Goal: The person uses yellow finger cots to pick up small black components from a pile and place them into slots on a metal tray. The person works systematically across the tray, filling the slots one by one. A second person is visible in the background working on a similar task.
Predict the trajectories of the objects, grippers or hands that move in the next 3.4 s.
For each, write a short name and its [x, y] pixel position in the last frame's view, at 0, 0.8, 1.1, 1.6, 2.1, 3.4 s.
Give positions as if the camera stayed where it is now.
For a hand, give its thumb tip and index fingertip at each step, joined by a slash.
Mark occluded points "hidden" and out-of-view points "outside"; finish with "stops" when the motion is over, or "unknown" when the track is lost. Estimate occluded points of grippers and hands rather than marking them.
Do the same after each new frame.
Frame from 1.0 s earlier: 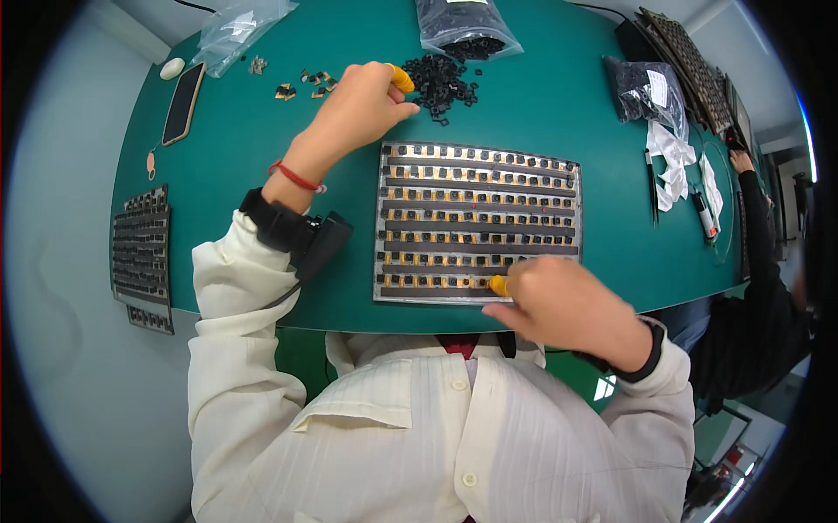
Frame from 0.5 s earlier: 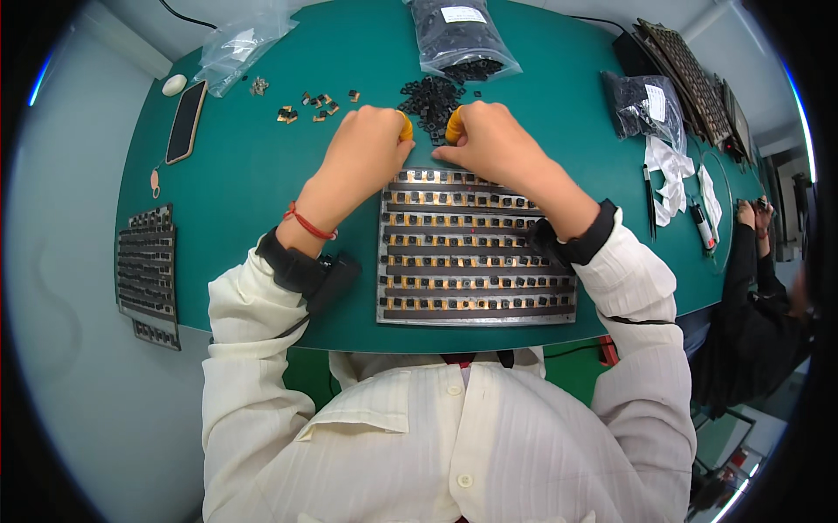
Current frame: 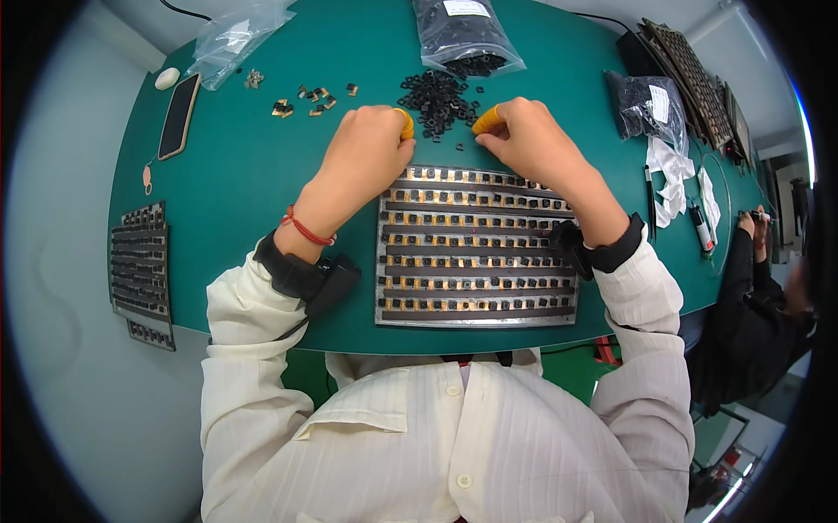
small black plastic component: [460, 148] [471, 156] [489, 301] [477, 304] hidden hidden
small black plastic component: hidden hidden [477, 320] hidden hidden [448, 300]
left hand: [410, 141]/[400, 133] [464, 312]/[458, 304] [464, 324]/[450, 321] [451, 342]/[444, 345] [425, 348]/[429, 348] [320, 267]/[327, 234]
right hand: [482, 137]/[483, 128] [474, 161]/[478, 148] [497, 309]/[505, 299] [489, 323]/[499, 319] [487, 341]/[493, 335] [489, 333]/[493, 330]

